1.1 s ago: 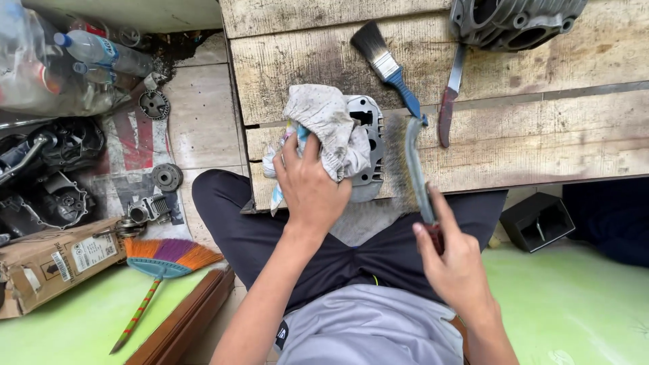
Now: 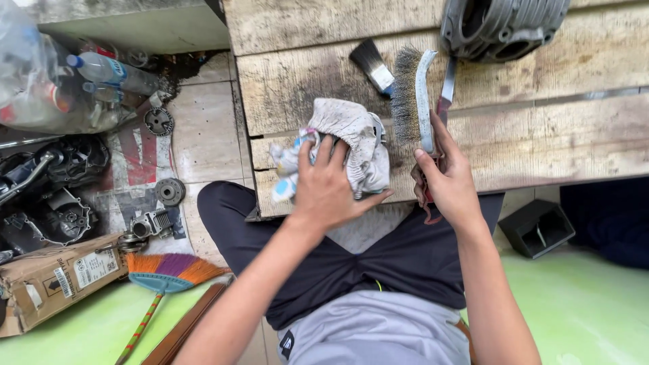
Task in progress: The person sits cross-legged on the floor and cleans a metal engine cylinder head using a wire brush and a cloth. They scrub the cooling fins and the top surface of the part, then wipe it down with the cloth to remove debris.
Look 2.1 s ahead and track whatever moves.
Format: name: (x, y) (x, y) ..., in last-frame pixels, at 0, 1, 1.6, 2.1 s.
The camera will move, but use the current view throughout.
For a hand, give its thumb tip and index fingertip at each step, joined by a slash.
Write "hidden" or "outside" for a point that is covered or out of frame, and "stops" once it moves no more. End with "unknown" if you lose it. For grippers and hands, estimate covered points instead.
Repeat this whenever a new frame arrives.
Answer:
wire brush with red handle: (423, 127) (421, 142) (429, 171) (436, 175)
white patterned cloth rag: (340, 147) (333, 160) (276, 165) (323, 154)
finned metal cylinder head: (371, 142) hidden (309, 181) (353, 156)
left hand: (391, 193)/(355, 155) (369, 194)/(356, 158) (311, 162)/(291, 151) (353, 173)/(346, 156)
right hand: (422, 151)/(432, 111) (420, 166)/(432, 131) (422, 194)/(438, 158) (428, 195)/(444, 161)

